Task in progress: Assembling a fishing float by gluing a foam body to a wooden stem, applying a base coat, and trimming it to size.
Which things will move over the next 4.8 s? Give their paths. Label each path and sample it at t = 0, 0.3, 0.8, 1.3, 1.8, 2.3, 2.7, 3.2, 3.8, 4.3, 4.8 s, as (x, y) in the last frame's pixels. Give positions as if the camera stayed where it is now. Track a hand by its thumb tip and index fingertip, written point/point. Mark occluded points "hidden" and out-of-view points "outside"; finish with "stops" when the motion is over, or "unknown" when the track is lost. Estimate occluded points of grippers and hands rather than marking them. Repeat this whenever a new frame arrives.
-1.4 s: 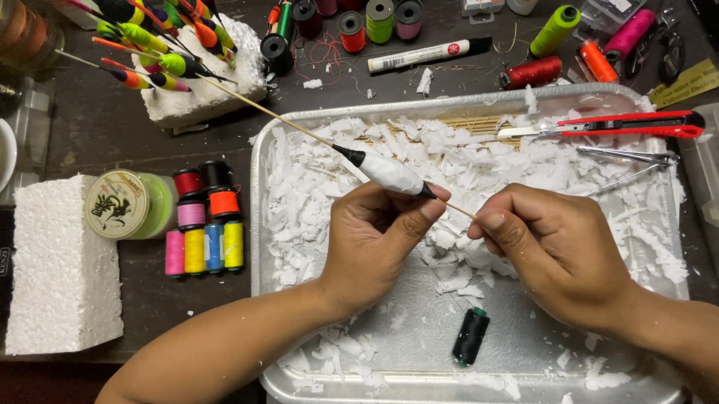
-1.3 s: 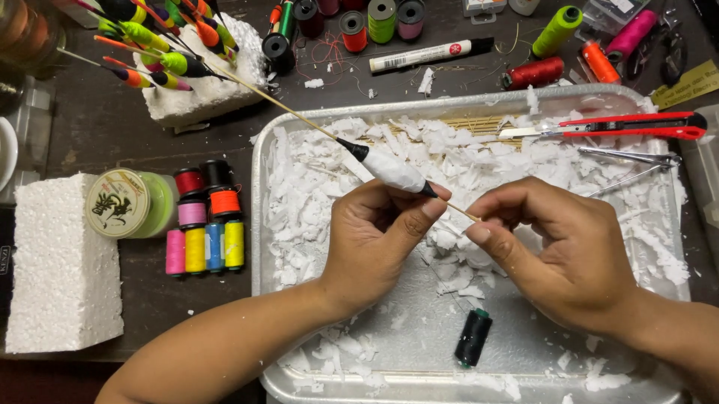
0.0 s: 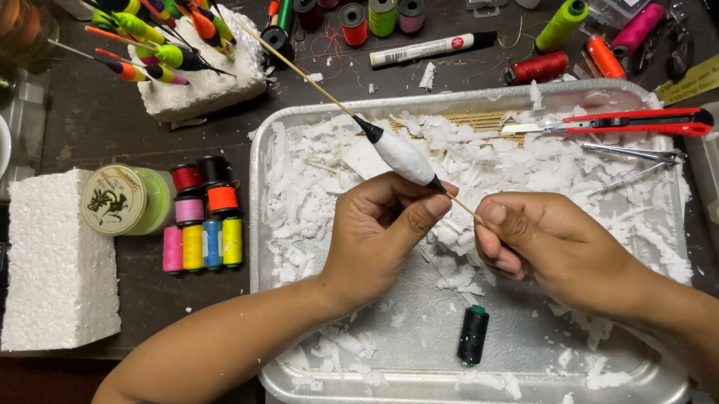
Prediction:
small white glue bottle: (528, 2) (528, 2) (528, 2) (528, 2) (528, 2) (528, 2) (528, 2) (528, 2) outside outside outside
left hand: (443, 203)/(447, 193) (445, 204)/(450, 194) (443, 202)/(445, 194) (447, 206)/(454, 189) (430, 195)/(431, 194) (452, 216)/(460, 206) (460, 229)/(462, 219) (441, 217)/(443, 214) (444, 212)/(440, 219) stops
right hand: (485, 208)/(491, 259) (482, 211)/(497, 262) (474, 224)/(470, 231) (478, 225)/(475, 245) (484, 219)/(477, 234) (479, 229)/(477, 251) (481, 241)/(475, 265) (681, 50)/(662, 51) outside outside outside

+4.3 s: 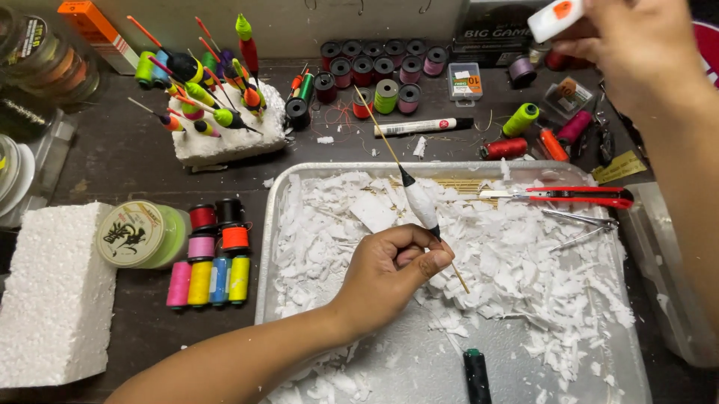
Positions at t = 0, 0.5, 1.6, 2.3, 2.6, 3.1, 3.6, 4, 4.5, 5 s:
small white glue bottle: (556, 18) (676, 99) (605, 122) (602, 117) (604, 114) (601, 129) (599, 139) (592, 184) (531, 230) (514, 231)
white pointed glue cap: (582, 60) outside (602, 88) (575, 101) (590, 89) (578, 120) (528, 150) stops
right hand: outside outside/(696, 57) (613, 86)/(597, 102) (566, 110)/(578, 80) (589, 126)/(605, 80) (582, 137)/(598, 99) (592, 151)/(598, 101) (577, 190)/(580, 166) (525, 234)/(508, 217) (503, 251)/(509, 216)

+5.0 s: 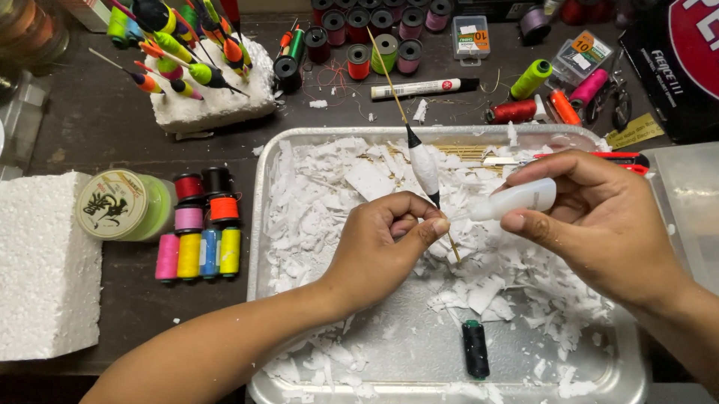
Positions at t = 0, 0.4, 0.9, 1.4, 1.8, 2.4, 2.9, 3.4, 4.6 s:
small white glue bottle: (519, 199) (515, 201) (518, 202) (514, 207) (516, 212) (512, 218) (513, 220) (511, 221) (517, 223)
right hand: (506, 221)/(514, 183) (501, 219)/(515, 183) (502, 217)/(520, 183) (498, 223)/(516, 188) (493, 226)/(518, 190) (486, 226)/(516, 202) (486, 227)/(517, 208) (482, 224)/(512, 210) (490, 227)/(522, 213)

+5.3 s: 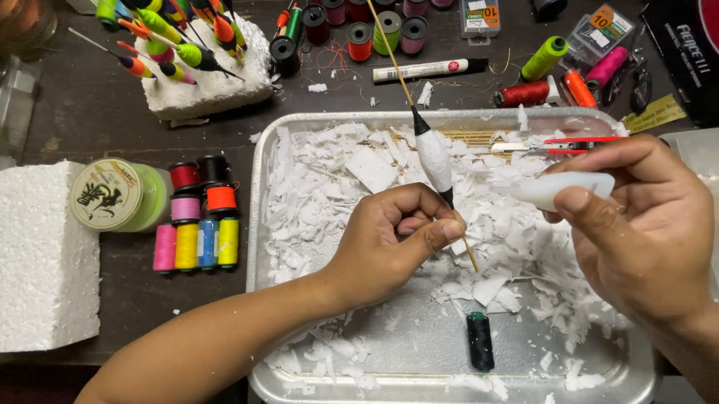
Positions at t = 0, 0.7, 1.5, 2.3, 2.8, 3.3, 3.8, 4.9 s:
small white glue bottle: (559, 189) (543, 192) (687, 22) (538, 27) stops
left hand: (459, 227)/(451, 233) (458, 227)/(451, 235) (454, 224)/(447, 229) (452, 230)/(444, 236) (452, 228)/(444, 236) (447, 221)/(436, 230) stops
right hand: (564, 192)/(580, 167) (557, 186)/(553, 171) (690, 18)/outside (537, 37)/(545, 5) (594, 24)/outside (549, 86)/(552, 71) (556, 95)/(555, 82) unknown

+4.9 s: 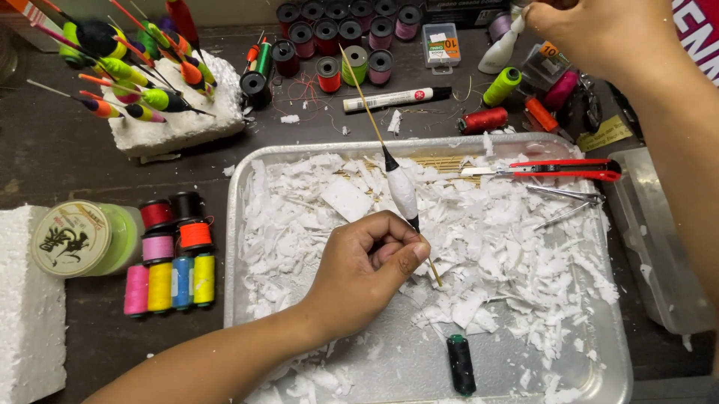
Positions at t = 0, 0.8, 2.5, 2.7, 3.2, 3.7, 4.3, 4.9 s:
white foam float on wooden stem: (402, 192) (402, 193) (398, 187) (400, 188) (398, 188) (387, 180) (404, 183) (410, 216)
left hand: (426, 249)/(418, 257) (426, 248)/(419, 256) (424, 245)/(417, 251) (425, 247)/(418, 253) (424, 245)/(415, 255) (418, 239)/(411, 247) (428, 254)/(412, 202) (421, 250)/(411, 197)

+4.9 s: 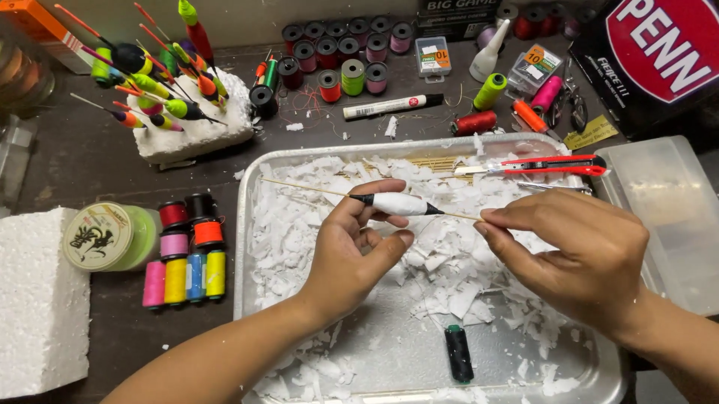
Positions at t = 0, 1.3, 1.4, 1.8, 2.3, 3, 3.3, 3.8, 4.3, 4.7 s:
white foam float on wooden stem: (399, 204) (377, 233) (378, 232) (385, 213) (384, 217) (383, 220) (384, 214) (387, 209) (392, 217) (366, 202)
left hand: (410, 235)/(402, 189) (426, 250)/(405, 214) (426, 251)/(404, 214) (422, 249)/(413, 203) (426, 245)/(422, 214) (427, 252)/(415, 208) (430, 255)/(417, 209) (434, 261)/(423, 204) (404, 231)/(408, 206) (379, 214)/(368, 176)
right hand: (480, 220)/(493, 222) (462, 250)/(465, 246) (460, 248)/(465, 247) (463, 236)/(472, 237) (463, 234)/(477, 238) (463, 233)/(477, 237) (461, 227)/(481, 235) (462, 225)/(478, 228) (462, 240)/(472, 237) (695, 125)/(692, 123)

